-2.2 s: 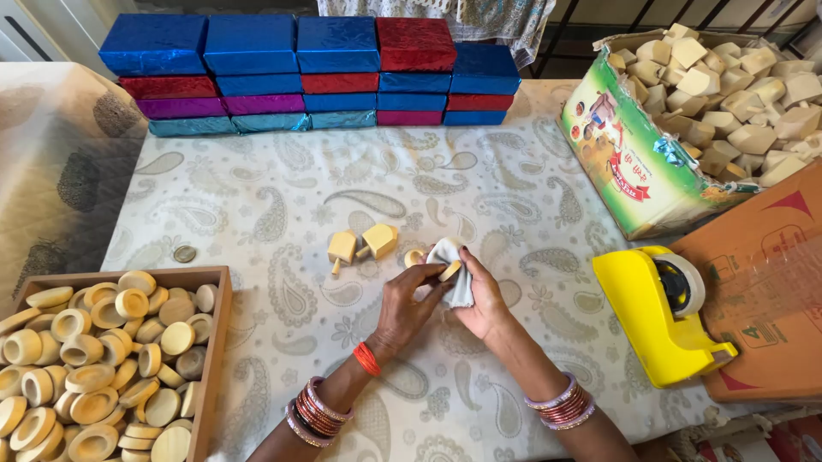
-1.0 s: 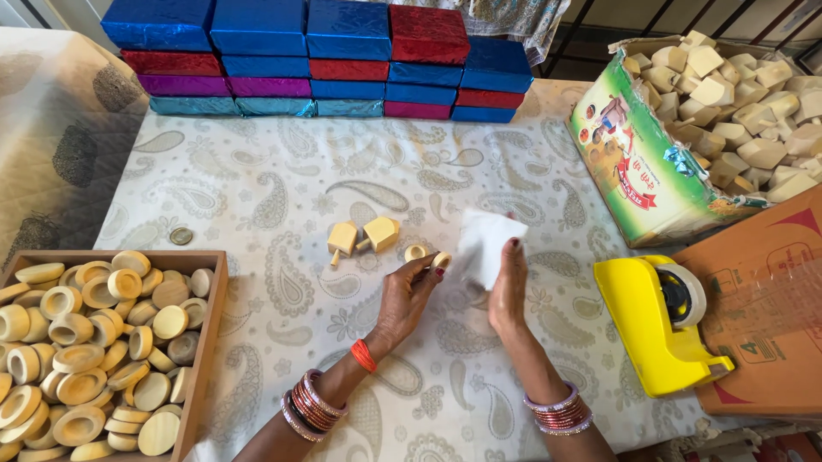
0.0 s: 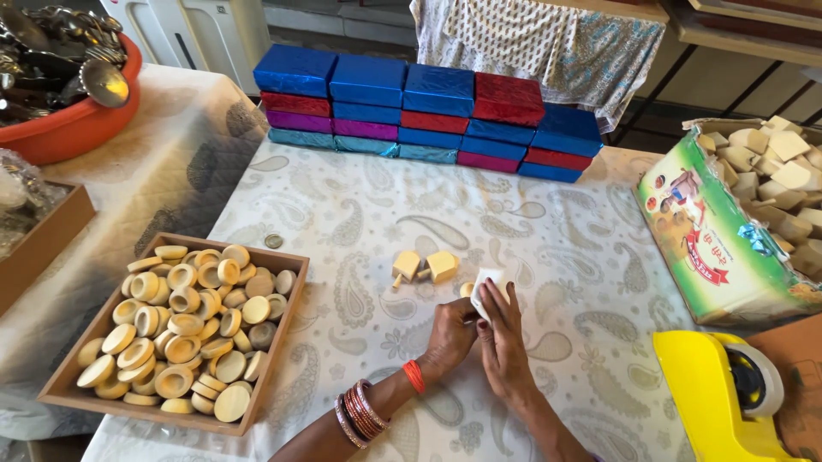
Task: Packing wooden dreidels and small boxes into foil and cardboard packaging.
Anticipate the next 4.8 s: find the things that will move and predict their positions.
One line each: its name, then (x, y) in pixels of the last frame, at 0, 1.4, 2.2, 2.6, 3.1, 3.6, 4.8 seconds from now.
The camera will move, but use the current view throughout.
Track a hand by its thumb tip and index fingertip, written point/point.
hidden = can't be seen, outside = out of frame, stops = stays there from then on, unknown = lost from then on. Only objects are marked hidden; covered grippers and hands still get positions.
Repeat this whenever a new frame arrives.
white wiping cloth: (488, 290) (502, 293) (640, 269) (577, 298) (589, 311) stops
left hand: (483, 318)/(487, 309) (498, 322)/(496, 303) (482, 348)/(497, 350) (464, 353)/(474, 339) (468, 351)/(477, 338) (518, 417)/(534, 408) outside
right hand: (481, 322)/(480, 289) (510, 319)/(504, 287) (601, 307)/(618, 281) (553, 329)/(576, 292) outside outside outside

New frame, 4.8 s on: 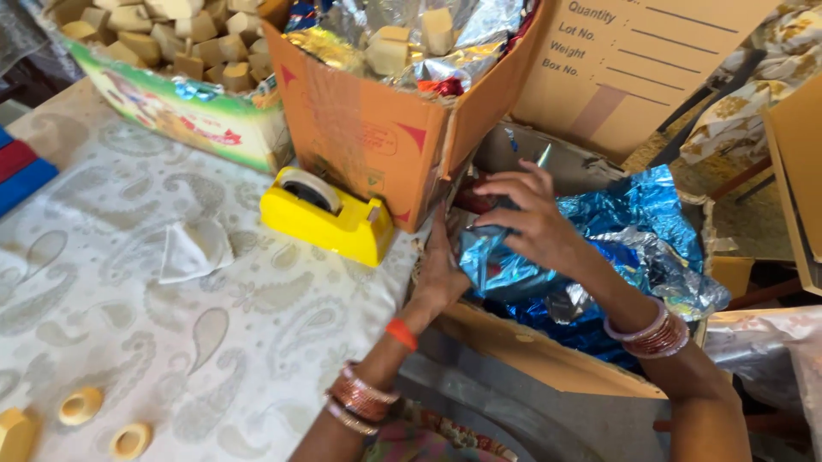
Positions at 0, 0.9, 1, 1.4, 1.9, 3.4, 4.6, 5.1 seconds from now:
light blue foil sheet: (501, 261) (413, 243) (396, 254) (387, 256) (407, 266) (333, 235) (383, 272) hidden
dark blue and silver foil sheet: (565, 305) (494, 239) (481, 248) (509, 225) (541, 212) (402, 297) (412, 320) (560, 294)
left hand: (494, 277)/(443, 204) (375, 248)/(388, 234) (353, 253)/(373, 229) (356, 268)/(360, 258) (352, 266)/(359, 259) (387, 311)/(319, 253) (383, 297)/(387, 272) (326, 344)/(324, 321)
right hand: (502, 234)/(481, 223) (477, 251)/(497, 186) (480, 243)/(487, 190) (491, 282)/(487, 287) (523, 273)/(522, 274) (387, 257)/(376, 204) (399, 337)/(387, 254) (560, 333)/(556, 308)

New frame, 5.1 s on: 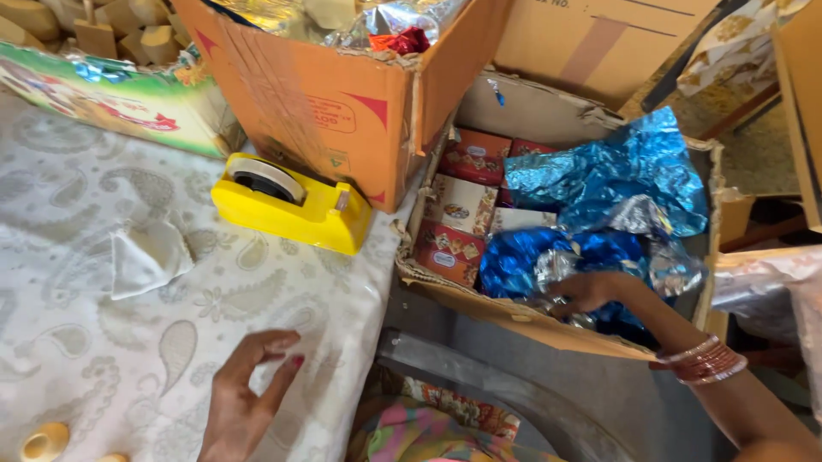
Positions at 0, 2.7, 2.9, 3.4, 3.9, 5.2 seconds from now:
silver and gold foil sheet: hidden outside outside outside (105, 400) hidden
left hand: (294, 360)/(289, 335) outside outside outside outside unknown
right hand: (548, 307)/(543, 281) outside outside outside outside (494, 185)/(496, 171)

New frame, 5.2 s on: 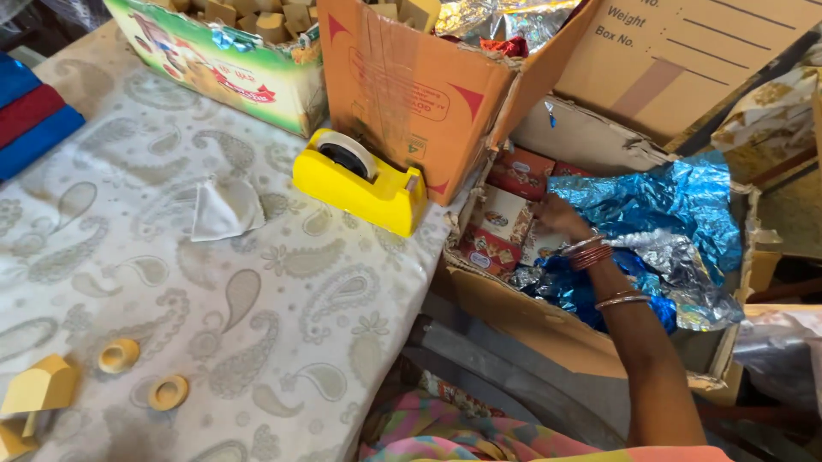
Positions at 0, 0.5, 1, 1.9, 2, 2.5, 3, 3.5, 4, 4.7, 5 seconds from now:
orange and red printed box lid: (488, 253) (494, 252) (495, 240) (144, 386) (121, 397) (90, 405) (89, 413) (120, 395) (116, 370) (132, 367) (129, 370)
white cardboard box base: hidden hidden hidden hidden hidden (153, 408) (140, 412) (125, 408) (139, 368) (164, 378) (162, 377)
right hand: (530, 208)/(532, 196) (492, 253)/(494, 227) (502, 246)/(508, 213) (178, 346)/(143, 277) (190, 387)/(120, 306) (204, 405)/(138, 382) (186, 412)/(145, 370) (210, 374)/(178, 353) (221, 391)/(152, 374) (233, 382)/(169, 355) (229, 395)/(160, 361)

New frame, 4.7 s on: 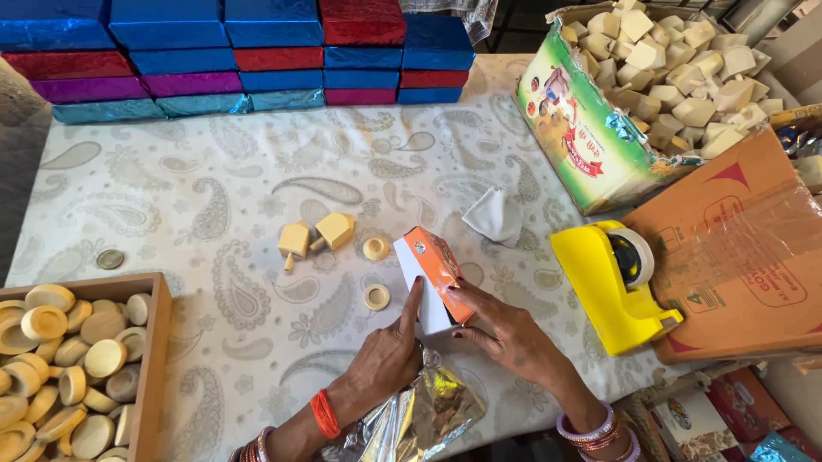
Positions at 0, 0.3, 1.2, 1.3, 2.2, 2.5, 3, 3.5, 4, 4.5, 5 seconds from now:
wooden dreidel: (335, 230) (335, 230) (335, 230) (335, 230) (335, 230) (335, 230) (335, 230) (335, 230) (337, 229) (365, 215) (426, 292)
silver and gold foil sheet: (417, 413) (414, 409) (408, 399) (402, 400) (404, 381) (397, 387) (408, 413) (325, 406) (346, 424) (339, 430) (345, 434)
orange and red printed box lid: (439, 272) (440, 273) (422, 260) (420, 259) (417, 245) (418, 257) (522, 214) (514, 212) stops
white cardboard box base: (419, 289) (421, 288) (406, 282) (404, 279) (392, 256) (389, 273) (448, 308) (444, 318) (434, 312) stops
left hand: (409, 347)/(411, 279) (420, 349)/(436, 295) (404, 335)/(439, 312) (407, 327)/(439, 306) (399, 315)/(429, 268) (398, 324)/(422, 303) (417, 362)/(450, 337) (340, 332)/(350, 305) (365, 361)/(374, 346) (373, 357)/(381, 358) (371, 360)/(381, 347)
right hand: (460, 335)/(457, 285) (457, 341)/(456, 285) (465, 330)/(432, 273) (462, 324)/(432, 265) (462, 308)/(467, 253) (472, 297)/(470, 254) (537, 246)/(541, 231) (470, 291)/(466, 267) (352, 238)/(331, 219) (382, 231)/(349, 207) (436, 322)/(414, 294)

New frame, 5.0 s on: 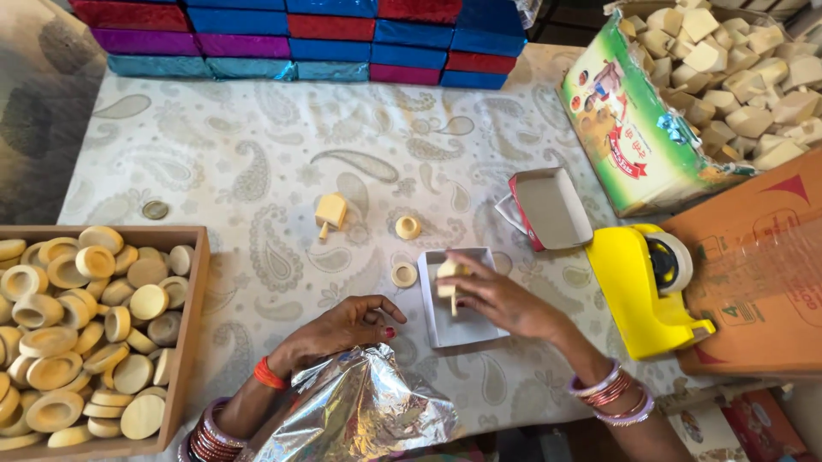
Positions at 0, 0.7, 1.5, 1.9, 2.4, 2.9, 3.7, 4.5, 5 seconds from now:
rounded wooden ring disc: (407, 227) (407, 227) (407, 227) (407, 227) (407, 227) (407, 227) (407, 227) (401, 233) (451, 229)
wooden dreidel: (450, 278) (436, 275) (430, 252) (436, 261) stops
wooden dreidel: (330, 210) (330, 210) (330, 210) (330, 210) (334, 209) (451, 297) (441, 305) (448, 308) (448, 308)
silver and gold foil sheet: (360, 408) (348, 410) (368, 412) (368, 408) (365, 412) (362, 421) (371, 419) (366, 424) (380, 415)
white cardboard box base: (462, 298) (462, 298) (447, 277) (453, 280) (453, 280) (453, 280) (453, 277) (459, 284) (459, 284)
left hand: (391, 339)/(401, 328) (390, 341)/(400, 327) (398, 366)/(415, 300) (397, 363)/(411, 317) (391, 369)/(408, 341) (387, 367)/(402, 337) (391, 371)/(415, 311) (394, 389)/(420, 322) (395, 383)/(425, 334)
right hand: (459, 309)/(440, 279) (439, 296)/(430, 259) (432, 274)/(438, 244) (395, 251)/(394, 224) (330, 227)/(333, 194) (467, 314)/(449, 277) (466, 312)/(448, 284) (400, 248)/(399, 223) (452, 246)/(443, 217)

